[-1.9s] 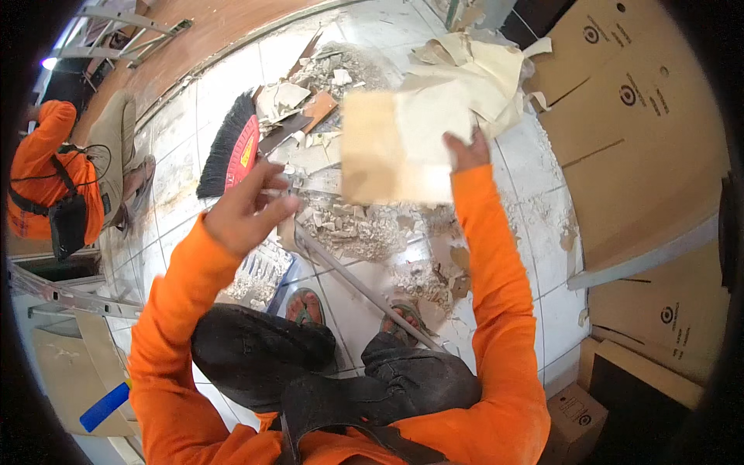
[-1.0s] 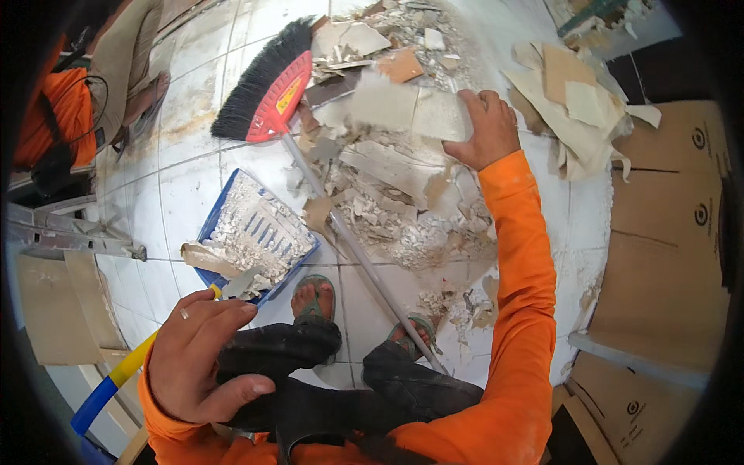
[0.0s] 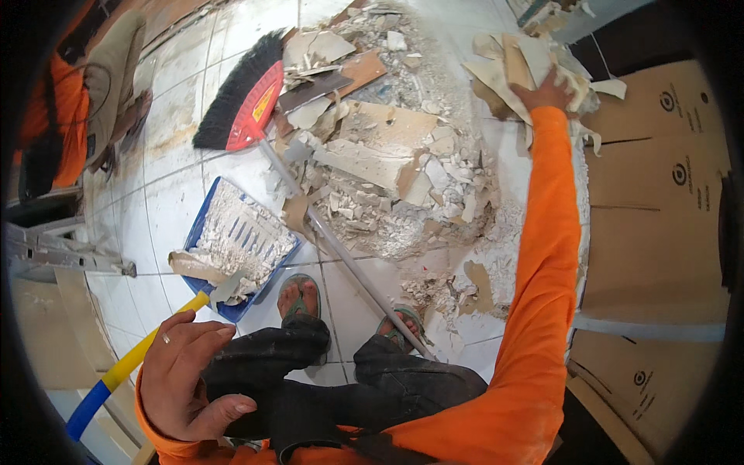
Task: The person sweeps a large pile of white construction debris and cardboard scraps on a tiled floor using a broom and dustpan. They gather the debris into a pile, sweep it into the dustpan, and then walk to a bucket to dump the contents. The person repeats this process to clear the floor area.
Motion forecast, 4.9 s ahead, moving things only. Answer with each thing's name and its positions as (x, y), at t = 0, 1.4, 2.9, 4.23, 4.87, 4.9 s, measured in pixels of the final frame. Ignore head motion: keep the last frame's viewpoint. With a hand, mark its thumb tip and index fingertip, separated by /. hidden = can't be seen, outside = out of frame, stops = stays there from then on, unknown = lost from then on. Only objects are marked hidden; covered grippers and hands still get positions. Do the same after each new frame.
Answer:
dusty beige drywall piece: (393, 124) (500, 53) (517, 72) hidden hidden hidden
orange-brown laminate board: (362, 72) (362, 72) (547, 70) (538, 78) stops
left hand: (263, 411)/(221, 339) (250, 442)/(205, 375) (266, 428)/(219, 359) (233, 406)/(197, 341) (247, 442)/(204, 369) (248, 446)/(204, 374)
right hand: (518, 86)/(554, 68) (540, 96)/(537, 80) (563, 85)/(567, 105) (373, 61)/(379, 58) (395, 165)/(397, 139) (372, 196)/(372, 163)

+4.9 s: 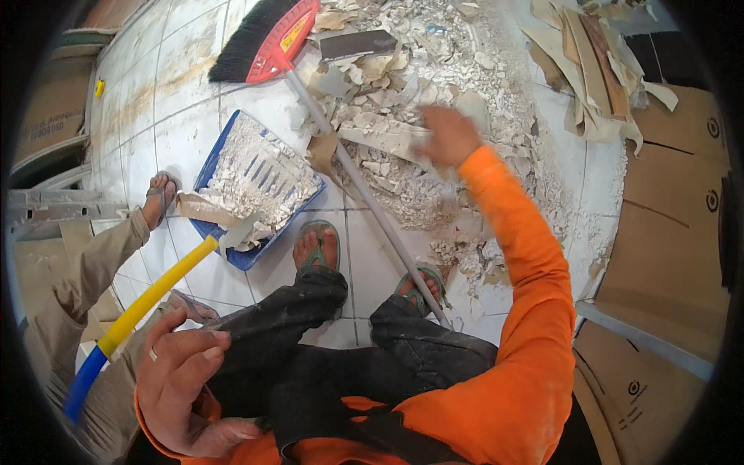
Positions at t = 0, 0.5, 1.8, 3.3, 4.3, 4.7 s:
long white drywall strip with brown backing: (385, 137) (519, 117) (581, 42) stops
dark brown rectangular laminate piece: (358, 45) (358, 45) (358, 45) (317, 44) (612, 66) (608, 59)
left hand: (268, 441)/(215, 352) (284, 455)/(232, 379) (298, 438)/(238, 351) (271, 421)/(214, 335) (272, 415)/(221, 328) (266, 364)/(218, 277)
right hand: (419, 146)/(423, 110) (515, 118)/(516, 93) (469, 104)/(492, 90) (330, 51)/(351, 36) (625, 67)/(626, 73) outside

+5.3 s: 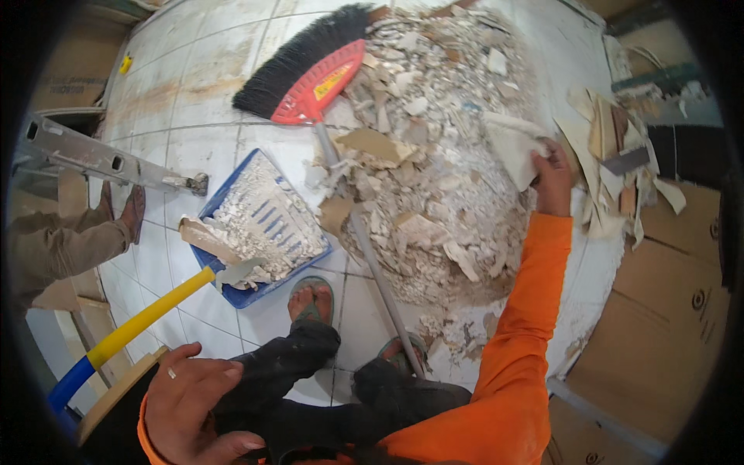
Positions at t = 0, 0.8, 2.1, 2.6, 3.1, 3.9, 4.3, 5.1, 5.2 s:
cream triangular drywall piece: (514, 145) (550, 159) (594, 195) stops
bunch of torn drywall paper scraps: (374, 145) (374, 145) (363, 152) (412, 192) (324, 205) (348, 137) (337, 152) (495, 218) (505, 217)
left hand: (277, 451)/(237, 380) outside/(224, 403) outside/(224, 434) outside/(231, 449) outside/(231, 454) outside/(228, 446) outside/(231, 446) outside/(248, 460) outside/(251, 462)
right hand: (536, 154)/(539, 140) (557, 156)/(565, 144) (398, 157)/(390, 145) (430, 147)/(421, 138) (338, 211)/(341, 193) (378, 155)/(370, 119) (362, 172)/(354, 137) (509, 167)/(516, 143) (518, 167)/(523, 144)

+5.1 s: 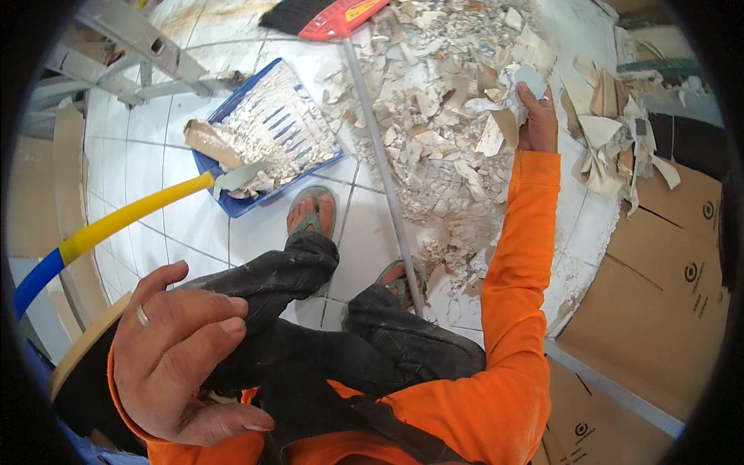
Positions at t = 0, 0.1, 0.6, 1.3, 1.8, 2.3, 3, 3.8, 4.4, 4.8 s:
red broom with black bristles and grey handle: (352, 58) (352, 58) (352, 58) (352, 58) (352, 58) (352, 58) (352, 58) (352, 58) (297, 62) (294, 77)
bunch of torn drywall paper scraps: (518, 90) (528, 88) (448, 130) (611, 141) (603, 95) (603, 95) (603, 95) hidden hidden hidden
small beige drywall scraps: hidden hidden hidden hidden hidden (381, 11) (408, 69) (590, 101) (612, 109) (612, 109)
left hand: (287, 431)/(231, 332) (288, 435)/(234, 335) (292, 421)/(244, 318) (259, 359)/(213, 267) (296, 281)/(253, 192) (253, 201)/(232, 149) (250, 275)/(217, 207) (288, 215)/(245, 151) (349, 79)/(327, 82) (367, 64)/(336, 40)
right hand: (521, 85)/(526, 71) (529, 86)/(533, 73) (450, 139)/(451, 115) (616, 143)/(614, 137) (567, 85)/(590, 99) (377, 14)/(393, 7) (416, 81)/(426, 63) (598, 102)/(591, 97) outside outside

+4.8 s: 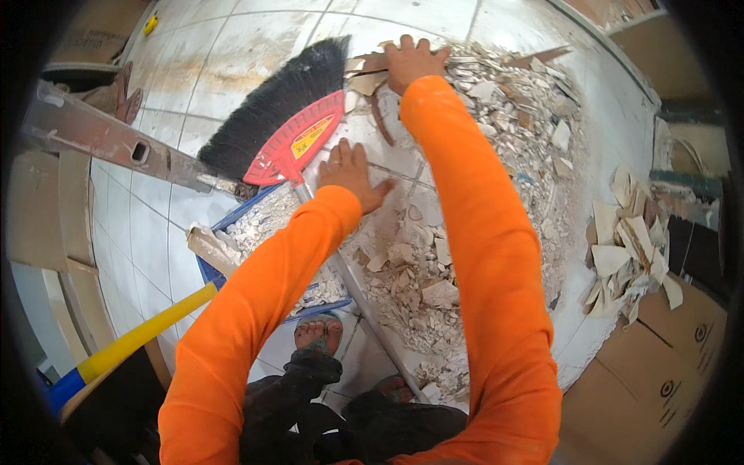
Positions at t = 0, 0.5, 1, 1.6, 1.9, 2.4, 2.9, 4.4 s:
wide brown laminate strip: (378, 62) (407, 56) (401, 50) (480, 18) (477, 27) (436, 45) (637, 235) (655, 281)
pointed brown laminate sliver: (538, 57) (538, 57) (538, 57) (495, 25) (469, 43) (403, 58) (654, 205) hidden
thin curved brown strip: (380, 115) (380, 115) (380, 115) (380, 115) (380, 115) (399, 92) (625, 234) hidden
left hand: (387, 187)/(354, 146) (399, 204)/(356, 153) (399, 203)/(357, 151) (394, 205)/(354, 154) (392, 205)/(352, 153) (391, 206)/(348, 154) (388, 203)/(346, 149) (383, 185)/(346, 136)
right hand: (399, 69)/(395, 48) (456, 84)/(458, 88) (443, 83)/(440, 69) (471, 37)/(482, 47) (458, 43)/(472, 43) (417, 97)/(420, 94) (645, 219)/(650, 213) (610, 274)/(637, 253)

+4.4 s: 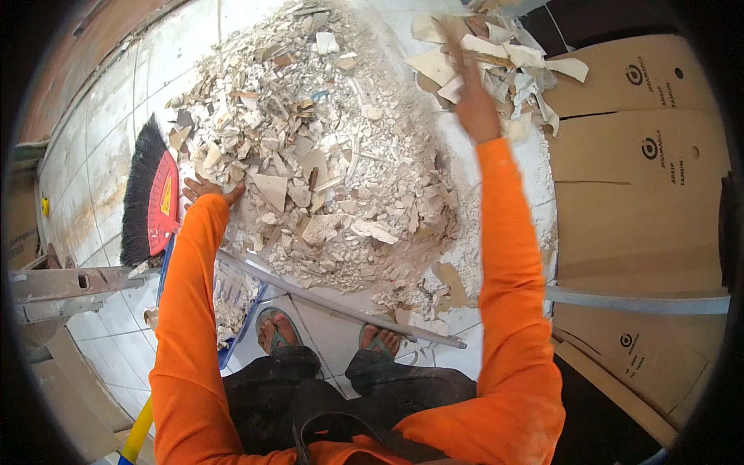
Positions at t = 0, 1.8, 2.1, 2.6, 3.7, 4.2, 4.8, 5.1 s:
red broom with black bristles and grey handle: (202, 242) (161, 83) (168, 118) (123, 66) (113, 90) (169, 46) (204, 4) outside
wide brown laminate strip: (463, 46) (527, 45) stops
right hand: (461, 94)/(468, 57) (224, 188)/(251, 169) (293, 395)/(311, 318) (98, 100)/(113, 77) (89, 199)/(93, 141) (217, 52)/(225, 35) (277, 35)/(289, 24) (531, 284)/(485, 202)

